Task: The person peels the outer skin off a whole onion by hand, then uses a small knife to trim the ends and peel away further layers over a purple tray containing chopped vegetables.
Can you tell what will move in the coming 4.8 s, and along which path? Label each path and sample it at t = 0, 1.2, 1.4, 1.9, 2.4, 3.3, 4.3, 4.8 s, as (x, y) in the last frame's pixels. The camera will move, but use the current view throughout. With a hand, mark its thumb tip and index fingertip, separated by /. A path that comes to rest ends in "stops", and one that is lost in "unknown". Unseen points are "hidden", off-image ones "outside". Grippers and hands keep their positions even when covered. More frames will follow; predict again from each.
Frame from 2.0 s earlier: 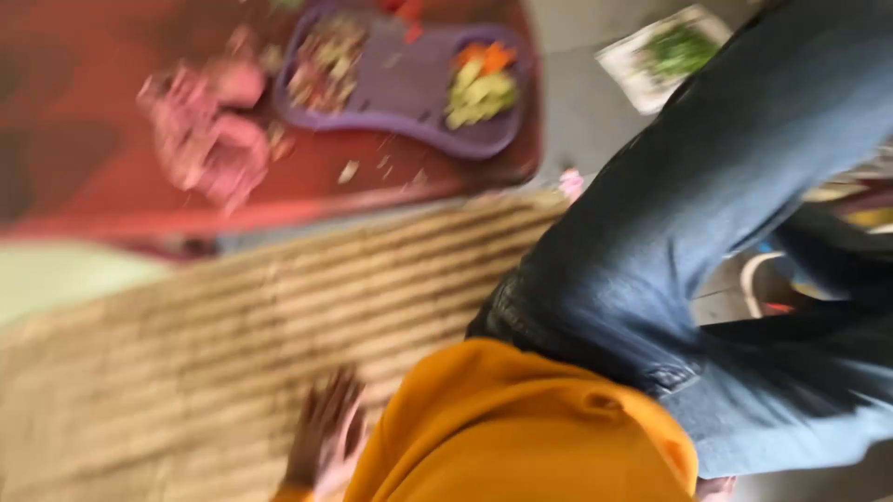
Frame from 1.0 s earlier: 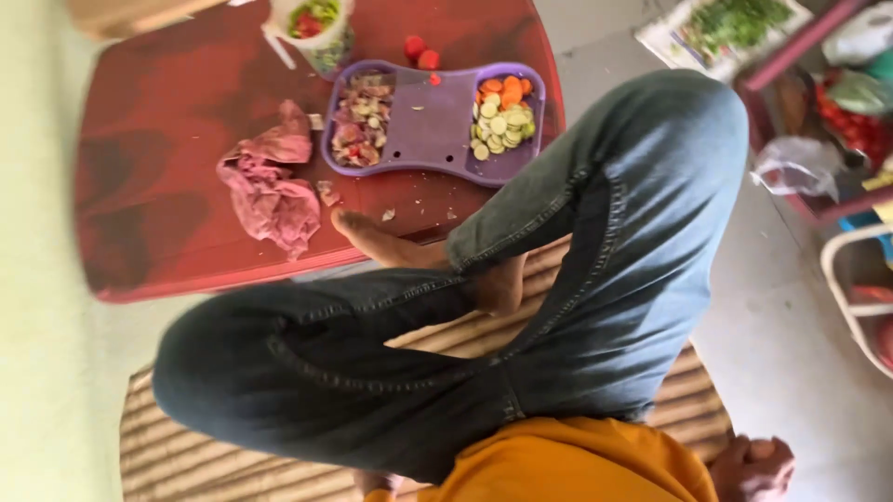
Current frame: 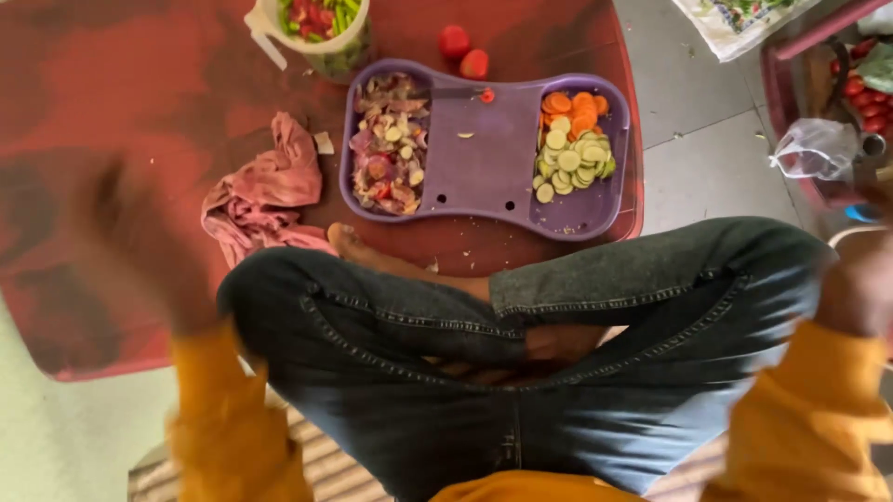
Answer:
whole onion: hidden (479, 145) (484, 151) (483, 156) (497, 163) (493, 168) (479, 156) (477, 156)
left hand: (163, 197)/(153, 182) (481, 174)/(470, 137) (468, 171)/(471, 146) (461, 175)/(456, 159) (476, 179)/(476, 163) (484, 185)/(506, 131) (462, 167)/(478, 134) unknown
right hand: (745, 147)/(753, 94) (471, 178)/(480, 120) (470, 182)/(481, 122) (467, 188)/(478, 129) (475, 195)/(485, 145) (484, 195)/(485, 146) (471, 174)/(469, 145) (483, 167)/(477, 166)

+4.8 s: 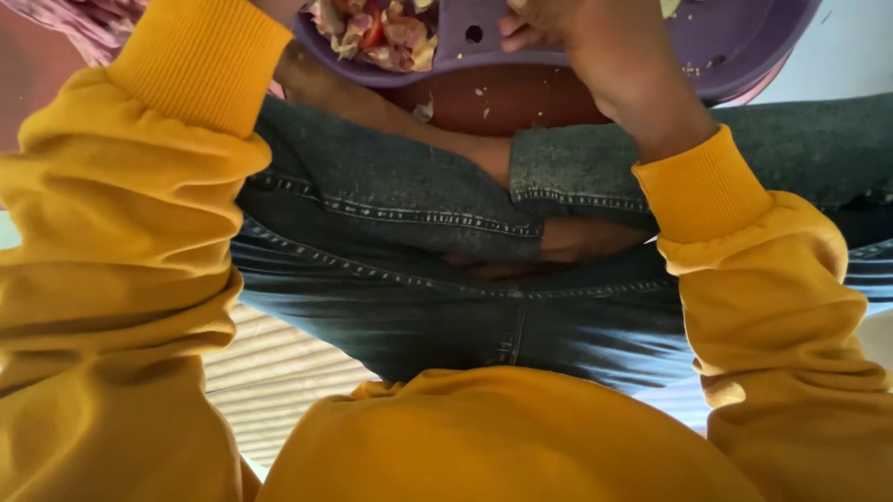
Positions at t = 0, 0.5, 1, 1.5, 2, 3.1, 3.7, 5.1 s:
whole onion: outside outside outside (496, 4) outside outside outside outside
right hand: outside (503, 18)/outside outside (520, 13)/outside outside outside outside outside

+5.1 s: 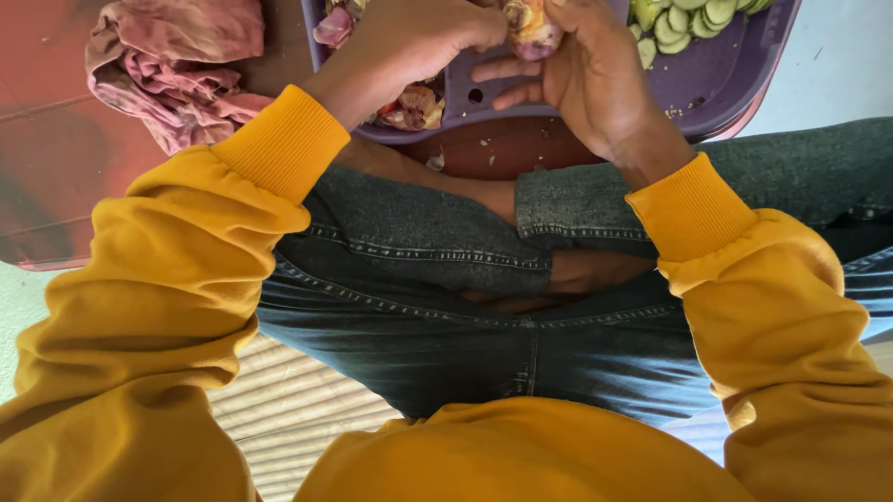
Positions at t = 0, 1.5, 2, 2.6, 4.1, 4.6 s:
whole onion: (532, 25) (527, 32) (525, 40) (521, 40) (477, 22) outside
left hand: (498, 26)/(483, 42) (490, 47)/outside (490, 55)/(512, 0) (487, 53)/(499, 17) (483, 69)/(483, 1) (451, 21)/outside
right hand: outside/(501, 8) (549, 25)/outside (542, 36)/(501, 13) (535, 30)/(501, 20) unknown

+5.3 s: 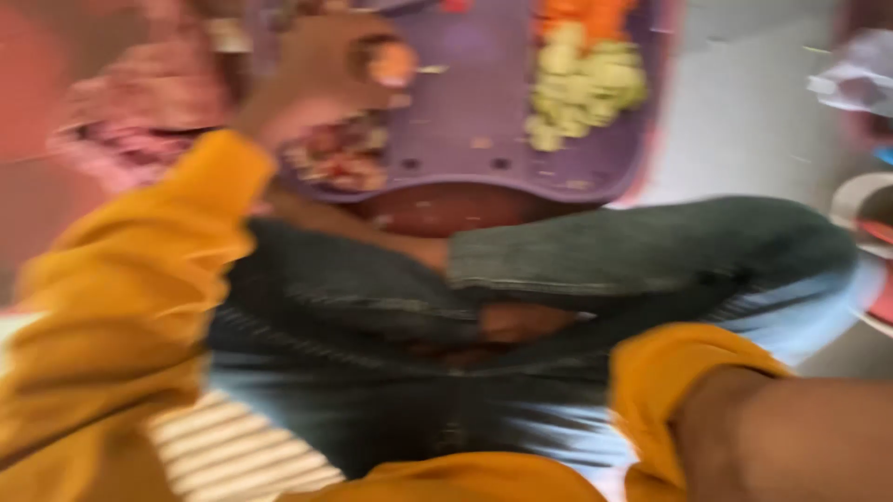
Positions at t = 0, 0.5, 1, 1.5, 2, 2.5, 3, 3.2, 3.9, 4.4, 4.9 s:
whole onion: (391, 63) (392, 57) (440, 121) (448, 96) (460, 72) (476, 71) (451, 92) (431, 79) (447, 55) (441, 34) (444, 49)
left hand: (402, 103)/(396, 42) (401, 97)/(396, 43) (434, 136)/(431, 83) (470, 127)/(474, 57) (455, 35)/(471, 29) (462, 63)/(477, 35) (446, 103)/(456, 85) (429, 85)/(438, 71) (409, 45)/(424, 24) (415, 42)/(421, 2) (420, 66)/(425, 35)
right hand: (783, 469)/outside (740, 255)/outside (458, 113)/(445, 98) (452, 92)/(445, 93) (463, 78)/(454, 78) (484, 69)/(473, 77) (449, 87)/(441, 91) (434, 71)/(422, 78) (454, 60)/(450, 44) (445, 64)/(452, 9) (431, 80)/(442, 10)

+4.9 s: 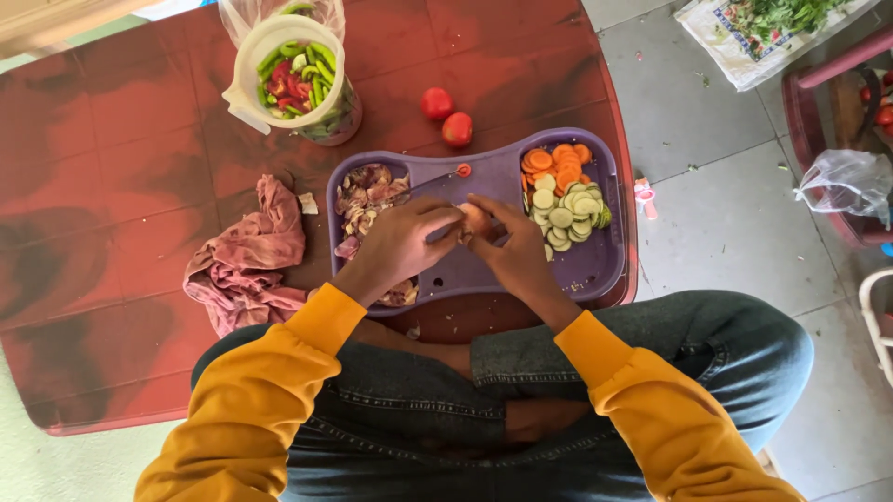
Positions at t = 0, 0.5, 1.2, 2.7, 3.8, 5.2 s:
left hand: (457, 233)/(460, 216) (452, 229)/(443, 222) (447, 227)/(443, 193) (448, 240)/(455, 214) (447, 234)/(456, 208) (446, 227)/(439, 231)

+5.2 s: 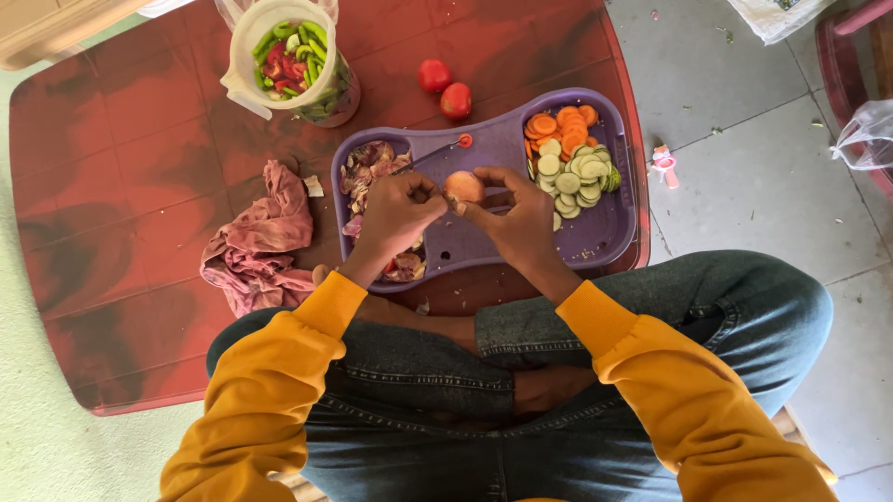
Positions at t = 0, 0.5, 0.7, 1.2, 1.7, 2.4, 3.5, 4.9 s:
left hand: (441, 200)/(435, 205) (432, 195)/(425, 200) (423, 189)/(415, 194) (397, 198)/(389, 192) (445, 217)/(445, 179) (432, 202)/(448, 191) (442, 202)/(441, 195) (441, 202)/(437, 196)
right hand: (459, 207)/(474, 173) (460, 204)/(475, 173) (464, 201)/(473, 172) (484, 191)/(468, 170) (473, 203)/(467, 171) (469, 209)/(463, 178) (471, 197)/(476, 169) (480, 195)/(476, 170)

